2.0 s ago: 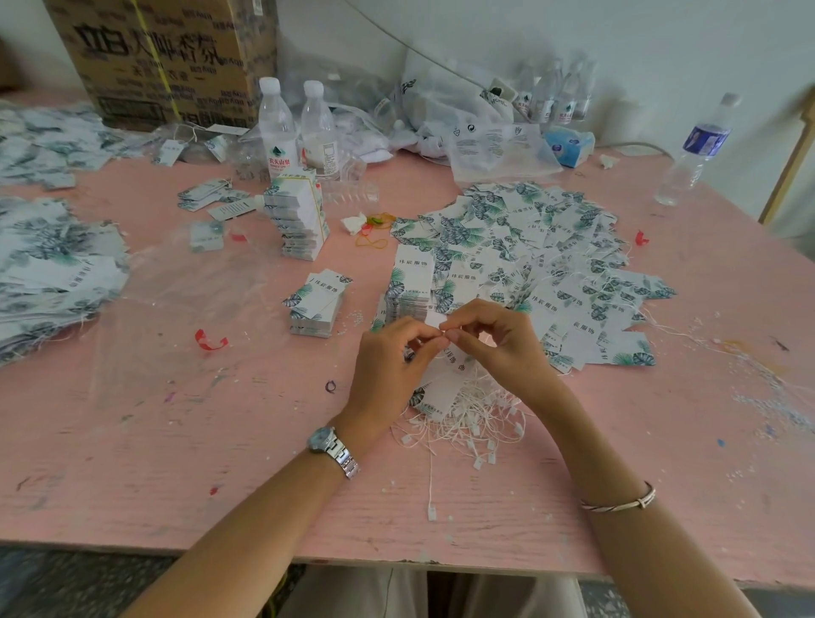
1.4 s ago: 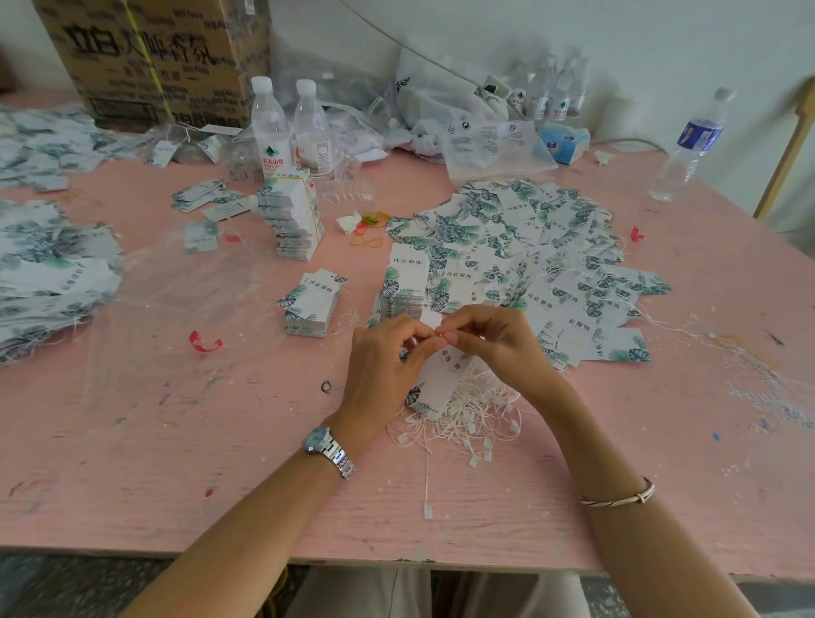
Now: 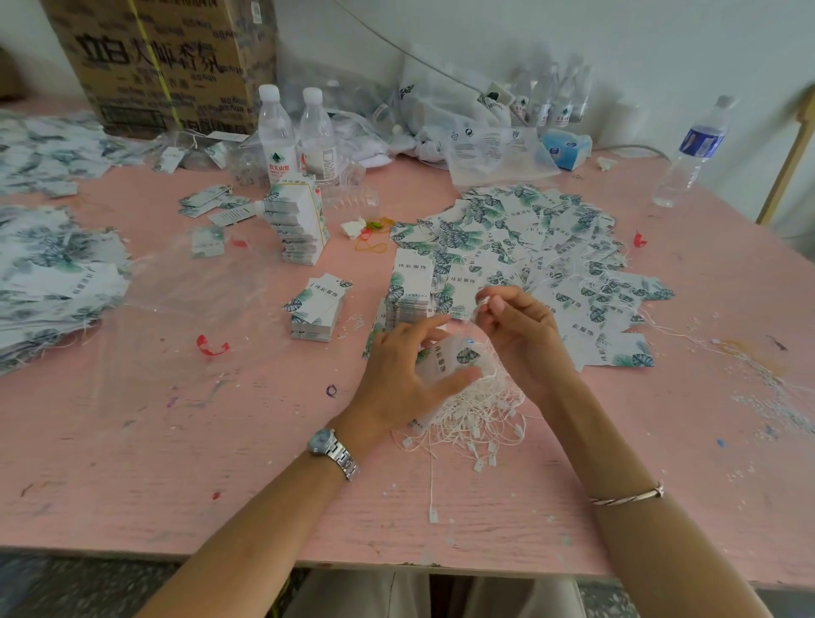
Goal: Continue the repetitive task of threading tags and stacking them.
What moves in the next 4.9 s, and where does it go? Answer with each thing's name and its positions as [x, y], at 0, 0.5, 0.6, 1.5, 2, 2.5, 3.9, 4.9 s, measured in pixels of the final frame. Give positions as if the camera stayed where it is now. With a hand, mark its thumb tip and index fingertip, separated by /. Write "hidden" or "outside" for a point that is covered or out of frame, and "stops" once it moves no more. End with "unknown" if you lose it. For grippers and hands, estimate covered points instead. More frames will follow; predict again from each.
leaf-print tag set with string: [447, 363] [447, 343] [450, 343] [433, 323] [542, 276] [552, 310] hidden [545, 305]
white tag string: hidden hidden hidden hidden hidden [429, 349] [498, 310] [437, 329]
left hand: [476, 368]/[454, 315] [471, 364]/[454, 314] [472, 357]/[458, 313] [427, 321]/[415, 317] [427, 323]/[421, 325] [430, 336]/[431, 330] [434, 331]/[436, 340] [435, 320]/[434, 344]
right hand: [490, 303]/[485, 294] [523, 286]/[520, 275] [521, 288]/[518, 276] [451, 336]/[468, 320] [556, 286]/[554, 274] [546, 298]/[554, 294] [549, 277]/[552, 284] [438, 336]/[437, 337]

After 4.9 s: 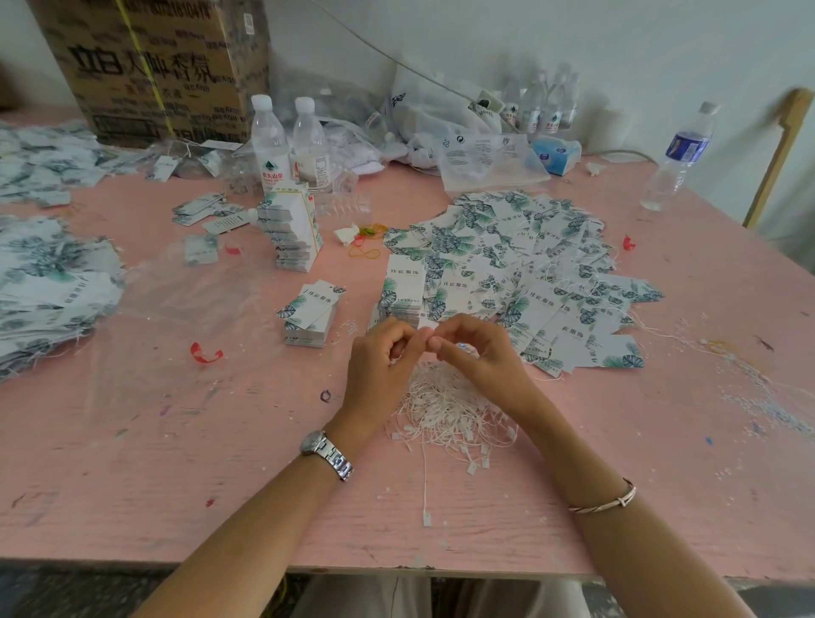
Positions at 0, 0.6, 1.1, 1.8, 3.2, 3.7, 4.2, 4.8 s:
white leaf-print paper tag: [404, 280] [404, 280] [406, 291] [454, 325] [441, 365] [439, 370] [437, 375] [441, 377]
white tag string: [429, 334] [440, 325] [444, 324] [469, 310] [448, 316] [434, 324] [440, 330] [432, 324]
left hand: [426, 325]/[426, 349] [388, 311]/[385, 281] [390, 318]/[391, 298] [449, 344]/[428, 319] [429, 331]/[419, 358] [435, 335]/[417, 325] [437, 335]/[432, 328] [428, 333]/[424, 332]
right hand: [430, 341]/[429, 342] [445, 324]/[445, 331] [449, 320]/[451, 326] [472, 307]/[473, 312] [457, 336]/[447, 320] [450, 341]/[443, 336] [449, 342]/[442, 335] [443, 330]/[431, 304]

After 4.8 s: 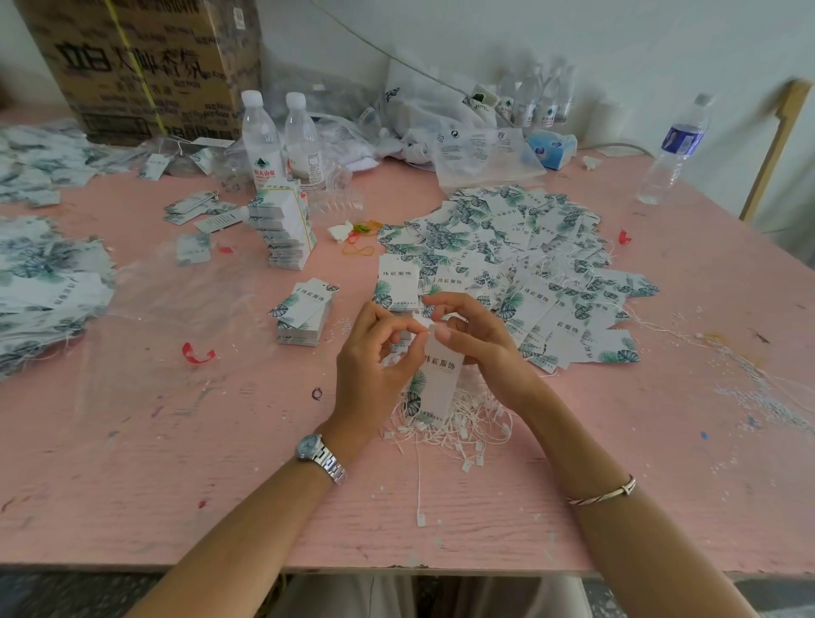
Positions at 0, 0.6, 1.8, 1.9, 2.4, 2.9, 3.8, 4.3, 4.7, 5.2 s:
translucent leaf-print tag: [304, 302] [304, 302] [310, 301] [310, 300] [311, 302] [309, 297] [421, 313] [438, 323] stops
left hand: [421, 331]/[417, 329] [385, 310]/[381, 312] [304, 325]/[300, 325] [311, 325]/[301, 319] [314, 322]/[306, 319] [307, 317]/[312, 332] [407, 320]/[397, 334] [419, 331]/[414, 342] [421, 334]/[413, 350] [422, 335]/[415, 349]
right hand: [436, 327]/[424, 301] [436, 329]/[434, 334] [444, 319]/[444, 330] [444, 319]/[443, 330] [443, 320]/[444, 332] [451, 312]/[448, 323] [454, 307]/[440, 319] [462, 303]/[442, 314] [463, 305]/[441, 315] [457, 302]/[441, 318]

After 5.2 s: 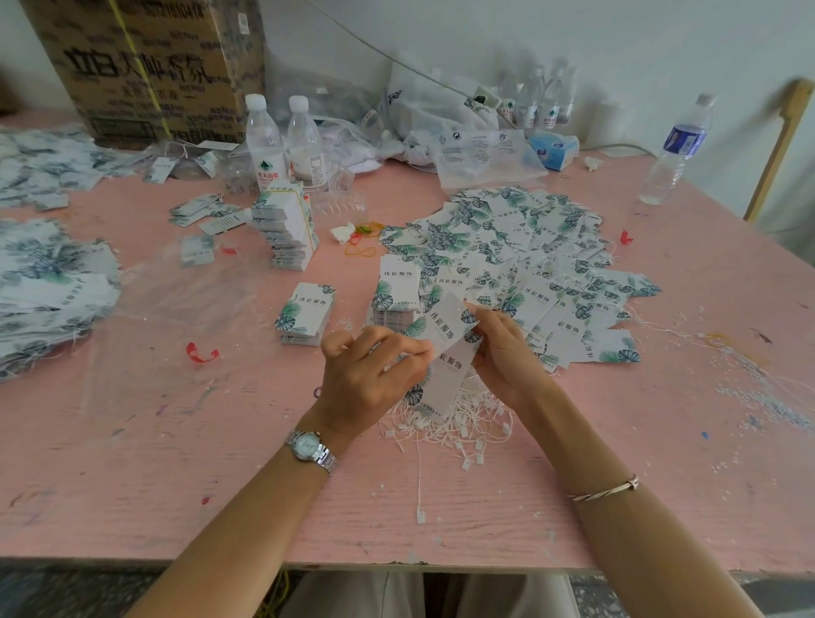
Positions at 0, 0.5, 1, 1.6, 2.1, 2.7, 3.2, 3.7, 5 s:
white leaf-print paper tag: [446, 368] [444, 376] [438, 381] [438, 391] [439, 371] [440, 378] [437, 372] [434, 375] [431, 381]
translucent leaf-print tag: [441, 325] [445, 349] [429, 375] [428, 389] [416, 362] [425, 359] [428, 366] [425, 369] [426, 377]
white tag string: hidden hidden [426, 322] [432, 334] [431, 325] [440, 323] [434, 322] [428, 322] [433, 339]
left hand: [422, 334]/[416, 348] [456, 367]/[444, 345] [428, 325]/[424, 321] [410, 335]/[407, 333] [382, 318]/[377, 321] [412, 322]/[413, 319] [419, 332]/[417, 327] [422, 333]/[415, 312] [431, 340]/[428, 337]
right hand: [457, 301]/[440, 317] [454, 307]/[433, 319] [431, 326]/[427, 335] [469, 314]/[444, 322] [474, 319]/[465, 312] [469, 305]/[457, 289] [447, 319]/[443, 308] [435, 328]/[436, 316] [433, 340]/[432, 334]

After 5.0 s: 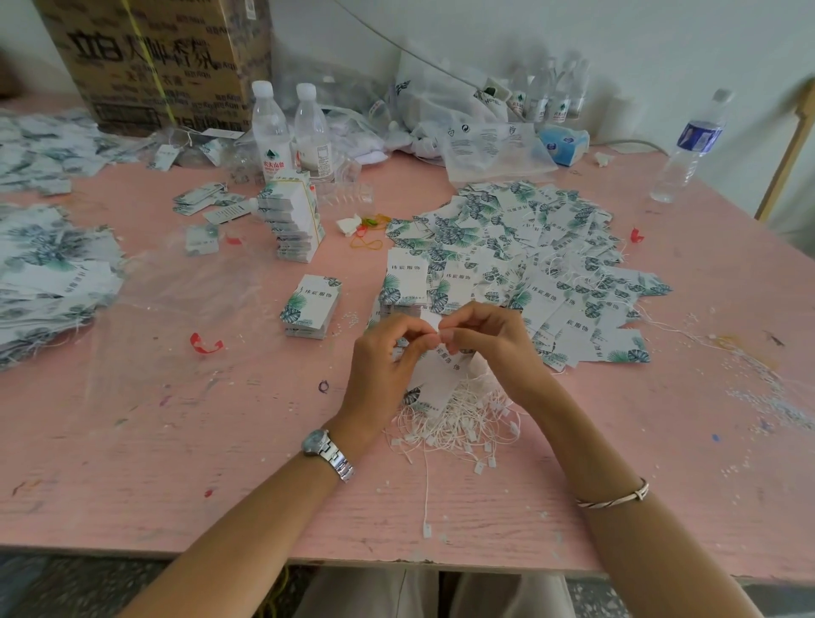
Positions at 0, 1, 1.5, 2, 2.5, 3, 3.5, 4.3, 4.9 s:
white leaf-print paper tag: [438, 377] [435, 379] [443, 356] [436, 348] [428, 327] [547, 283] [544, 306] [541, 304] hidden
translucent leaf-print tag: [433, 373] [431, 375] [439, 352] [433, 344] [425, 323] [548, 279] [544, 303] [541, 302] hidden
white tag string: [441, 335] [441, 330] [489, 296] [483, 298] hidden hidden hidden hidden hidden
white tag string: hidden hidden hidden hidden hidden hidden [441, 354] [431, 333] [496, 293]
left hand: [439, 336]/[436, 333] [435, 326]/[432, 329] [467, 371]/[442, 309] [431, 325]/[439, 302] [412, 310]/[397, 300] [415, 309]/[411, 313] [428, 355]/[443, 343] [427, 328]/[420, 323] [400, 308]/[395, 314]
right hand: [441, 336]/[440, 330] [445, 332]/[443, 327] [498, 290]/[496, 276] [490, 298]/[487, 288] [438, 329]/[445, 296] [556, 292]/[550, 285] [530, 302]/[540, 295] [427, 344]/[431, 343] [510, 286]/[498, 291]

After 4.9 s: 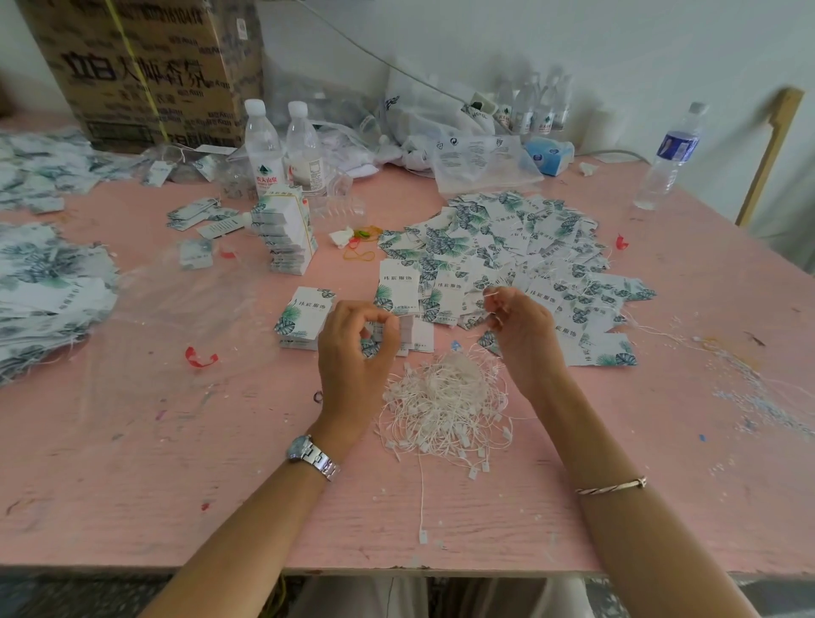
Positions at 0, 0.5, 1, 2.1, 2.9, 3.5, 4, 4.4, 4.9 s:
white tag string: [485, 301] [490, 329] [443, 341] [444, 335] [445, 329] [463, 311] [441, 322] [432, 318] [432, 326]
white leaf-print paper tag: [397, 287] [397, 287] [397, 287] [398, 289] [397, 292] [449, 324] [427, 353] [430, 369] [431, 376]
left hand: [393, 318]/[388, 324] [447, 367]/[435, 369] [431, 343]/[434, 328] [383, 318]/[383, 296] [380, 309]/[384, 302] [455, 364]/[446, 338] [411, 323]/[405, 305] [420, 328]/[418, 317] [424, 334]/[418, 324]
right hand: [499, 294]/[487, 299] [525, 280]/[524, 286] [444, 346]/[441, 351] [444, 337]/[448, 341] [445, 329]/[446, 333] [468, 306]/[466, 311] [444, 325]/[444, 329] [440, 326]/[429, 328] [438, 335]/[430, 333]

